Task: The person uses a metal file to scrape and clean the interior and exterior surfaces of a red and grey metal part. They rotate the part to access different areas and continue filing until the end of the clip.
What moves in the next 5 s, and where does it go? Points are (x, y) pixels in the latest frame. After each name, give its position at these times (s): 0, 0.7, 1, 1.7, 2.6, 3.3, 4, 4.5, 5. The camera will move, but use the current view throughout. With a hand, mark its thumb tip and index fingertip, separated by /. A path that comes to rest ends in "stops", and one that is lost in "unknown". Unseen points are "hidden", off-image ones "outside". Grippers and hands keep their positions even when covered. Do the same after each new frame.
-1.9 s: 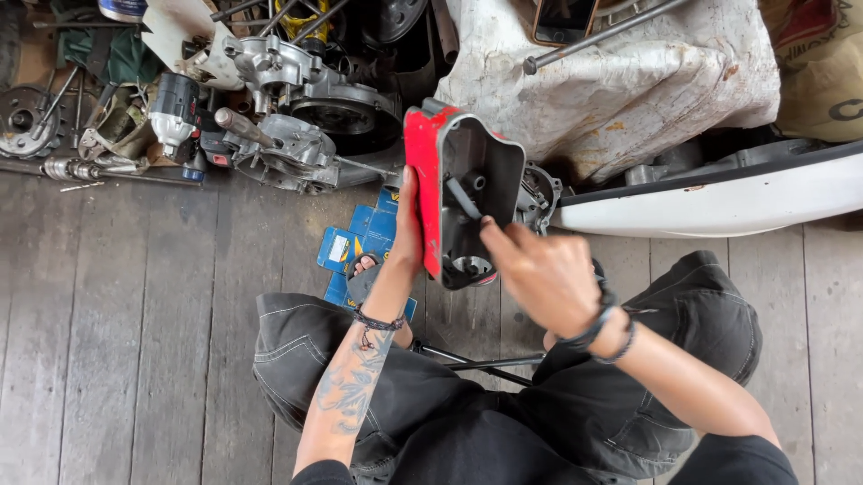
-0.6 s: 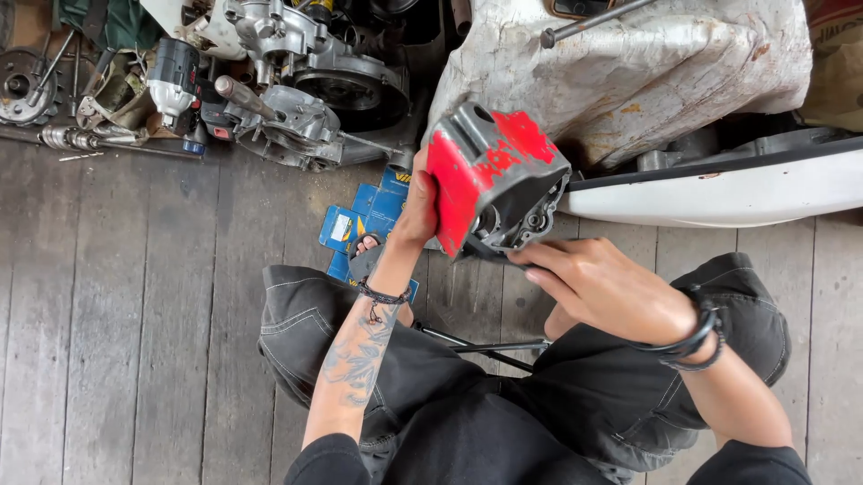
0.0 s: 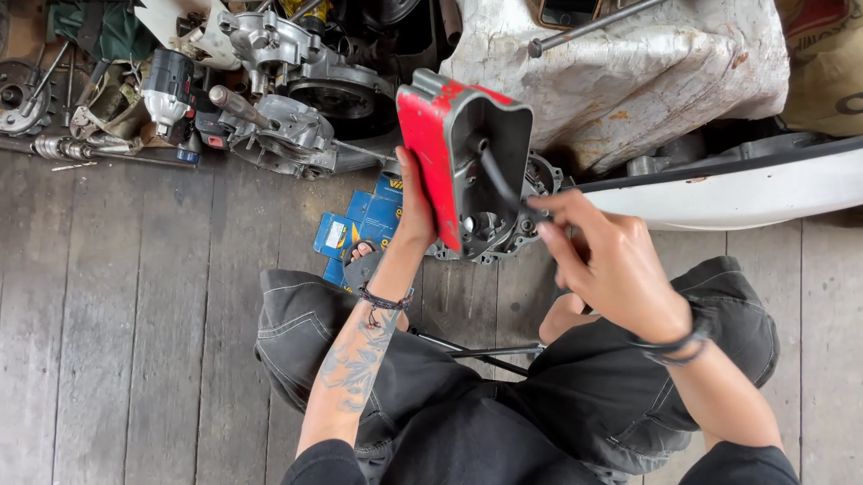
red and grey metal engine cover: (464, 162) (476, 178) (482, 179) (491, 199) (477, 179) (498, 199) (488, 195) (486, 206) (479, 205)
black-handled wire brush (filing tool): (523, 209) (500, 182) (505, 179) (506, 190) (654, 179) (540, 181) (569, 175) (535, 184) (526, 195)
left hand: (415, 139)/(459, 160) (453, 149)/(475, 154) (454, 127)/(481, 133) (447, 145)/(500, 164) (434, 148)/(468, 173) (478, 178)/(475, 166) (464, 152)/(490, 170) (460, 177)/(484, 190) (441, 169)/(464, 192)
right hand: (545, 230)/(531, 208) (501, 206)/(505, 193) (506, 201)/(505, 187) (506, 207)/(506, 194) (660, 174)/(631, 165) (548, 197)/(542, 189) (569, 179)/(561, 168) (535, 191)/(526, 185) (529, 205)/(521, 200)

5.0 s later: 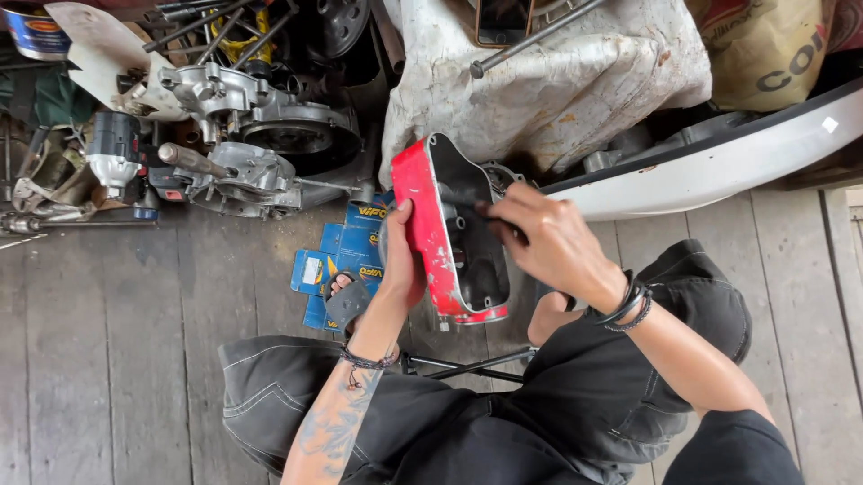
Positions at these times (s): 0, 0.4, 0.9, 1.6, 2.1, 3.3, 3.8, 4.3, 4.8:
red and grey metal engine cover: (450, 229) (461, 236) (473, 248) (465, 240) (459, 244) (448, 244) (440, 237) (435, 227) (411, 212)
black-handled wire brush (filing tool): (494, 216) (496, 190) (546, 182) (512, 201) (512, 182) (497, 189) (488, 234) (503, 218) (510, 277)
left hand: (408, 200)/(434, 218) (443, 209)/(442, 210) (457, 211)/(449, 192) (450, 207)/(435, 196) (459, 209)/(441, 193) (449, 209)/(436, 184) (448, 206)/(437, 179) (416, 202)/(419, 171) (368, 198)/(397, 186)
right hand: (498, 225)/(490, 221) (511, 207)/(503, 206) (519, 189)/(517, 197) (516, 205)/(512, 209) (522, 193)/(523, 196) (506, 201)/(504, 204) (513, 244)/(502, 240) (519, 226)/(516, 229) (517, 278)/(518, 272)

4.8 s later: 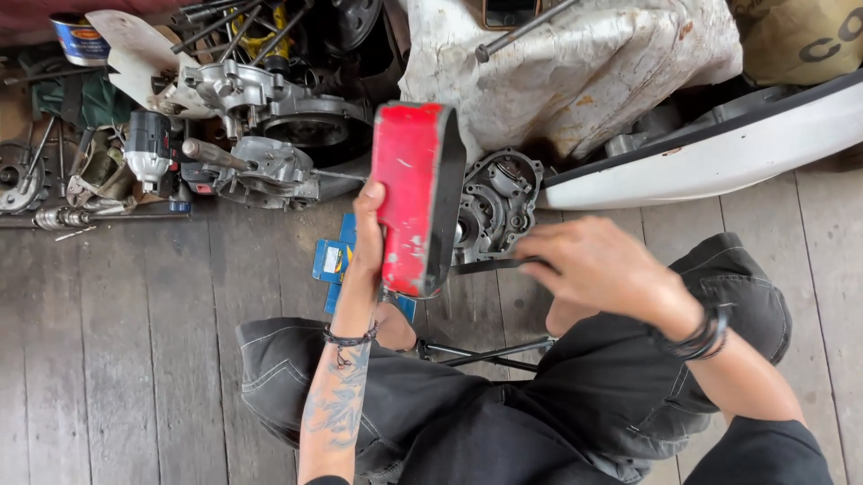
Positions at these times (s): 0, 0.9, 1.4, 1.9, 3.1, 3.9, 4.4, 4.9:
red and grey metal engine cover: (418, 199) (456, 208) (460, 212) (449, 218) (434, 199) (454, 199) (453, 205) (456, 212)
black-handled wire brush (filing tool): (515, 263) (475, 232) (483, 237) (506, 233) (467, 238) (501, 191) (491, 198) (487, 219)
left hand: (374, 186)/(404, 174) (418, 189)/(444, 195) (423, 184)/(453, 189) (417, 193)/(447, 190) (375, 158)/(447, 157) (417, 185)/(432, 179) (429, 186)/(453, 179) (432, 190)/(452, 183)
right hand: (522, 264)/(524, 259) (495, 248)/(478, 239) (512, 254)/(496, 251) (534, 246)/(509, 222) (489, 254)/(474, 252) (525, 212)/(508, 195) (519, 239)/(497, 205) (496, 242)/(488, 217)

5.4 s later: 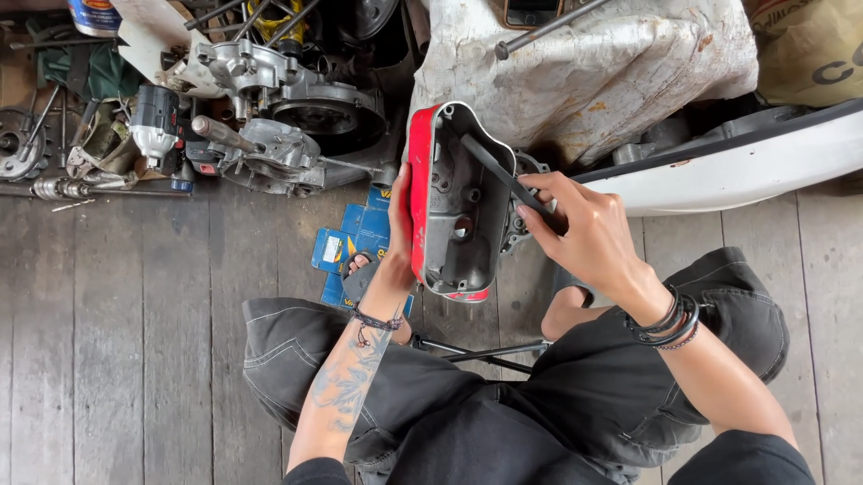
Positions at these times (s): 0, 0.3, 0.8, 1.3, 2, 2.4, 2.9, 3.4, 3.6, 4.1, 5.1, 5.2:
red and grey metal engine cover: (458, 202) (445, 186) (446, 189) (486, 207) (475, 206) (485, 217) (454, 194) (460, 197) (439, 182) (432, 164) (521, 132) (521, 135)
black-handled wire brush (filing tool): (523, 193) (551, 187) (572, 176) (558, 183) (547, 184) (562, 165) (566, 183) (636, 149) (621, 150) (525, 234) (588, 140) (593, 145)
left hand: (412, 148)/(453, 171) (399, 166)/(434, 169) (401, 152)/(443, 161) (488, 197)/(460, 147) (481, 190)/(470, 161) (482, 190)/(474, 171) (430, 138)/(472, 174) (428, 174)/(467, 179) (398, 161)/(447, 167) (400, 152)/(433, 157) (510, 213)/(454, 119) (515, 214)/(459, 120)
right hand: (529, 206)/(524, 181) (561, 201)/(557, 180) (574, 177)/(576, 181) (549, 184)/(556, 174) (538, 182)/(541, 179) (553, 164)/(555, 161) (559, 179)/(566, 179) (601, 134)/(620, 140) (587, 173)/(600, 167) (505, 236)/(512, 189) (536, 132)/(551, 141) (545, 134)/(560, 139)

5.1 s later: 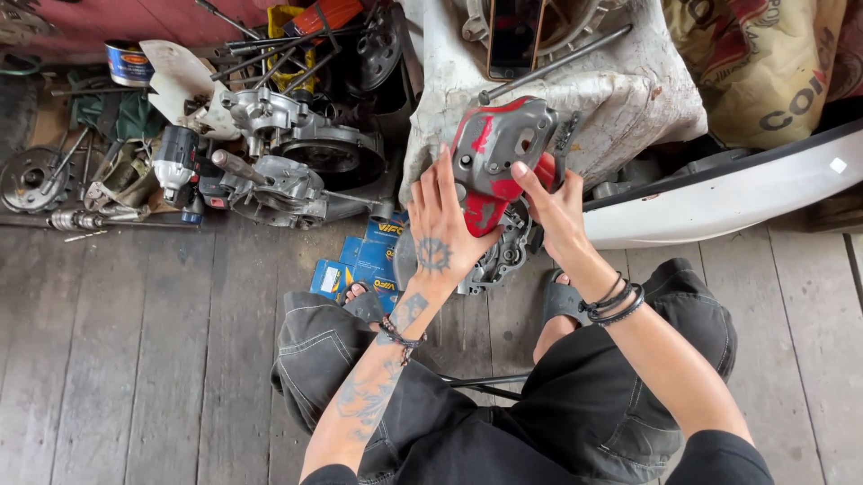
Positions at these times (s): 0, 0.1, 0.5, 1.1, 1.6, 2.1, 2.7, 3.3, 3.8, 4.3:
red and grey metal engine cover: (502, 162) (502, 164) (517, 187) (482, 194) (499, 188) (501, 199) (490, 193) (471, 212) (464, 209) (469, 197)
black-handled wire brush (filing tool): (560, 168) (564, 173) (593, 175) (577, 167) (556, 189) (559, 196) (570, 183) (541, 218) (547, 213) (563, 198)
left hand: (495, 232)/(444, 148) (499, 233)/(447, 149) (480, 183)/(479, 150) (439, 159)/(453, 185) (436, 170)/(475, 176) (455, 187)/(506, 194) (449, 195)/(486, 189) (441, 198)/(462, 192) (424, 214)/(459, 208) (433, 221)/(454, 201)
right hand: (514, 161)/(529, 171) (521, 162)/(536, 169) (557, 167)/(560, 186) (589, 157)/(581, 167) (516, 200)/(531, 188) (514, 201)/(548, 175) (569, 181)/(579, 192) (528, 217)/(544, 220) (528, 211)/(545, 226) (551, 192)/(565, 214)

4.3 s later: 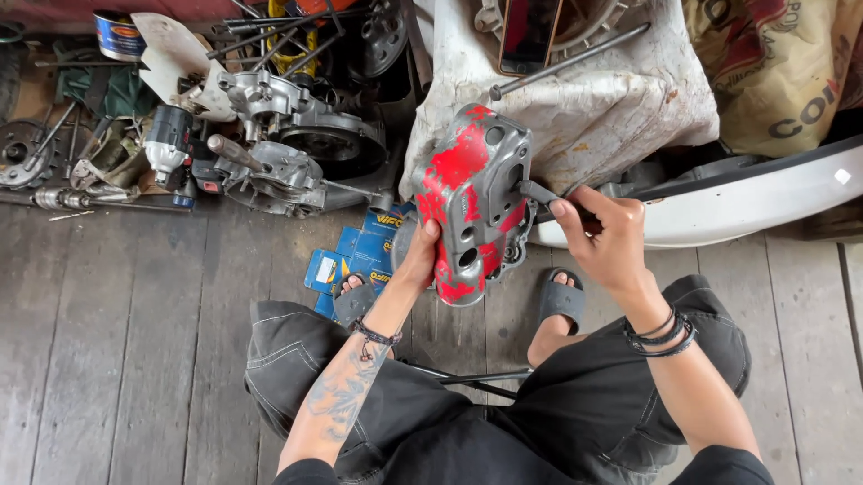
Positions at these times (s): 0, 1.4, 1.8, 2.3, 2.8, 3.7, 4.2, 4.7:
red and grey metal engine cover: (472, 202) (481, 218) (483, 218) (493, 215) (441, 201) (466, 222) (479, 236) (476, 235)
black-handled wire brush (filing tool): (569, 209) (546, 243) (570, 227) (580, 224) (569, 213) (528, 238) (562, 222) (555, 232)
left hand: (434, 226)/(455, 205) (455, 277)/(453, 186) (469, 271)/(453, 185) (486, 270)/(460, 181) (408, 219)/(423, 181) (449, 215)/(435, 210) (481, 235)/(454, 224) (467, 234)/(445, 218)
right hand: (557, 202)/(570, 225) (539, 227)/(562, 275) (551, 226)/(562, 241) (560, 221)/(568, 253) (574, 214)/(559, 217) (525, 245)/(530, 241) (553, 223)/(555, 224) (543, 226)/(547, 234)

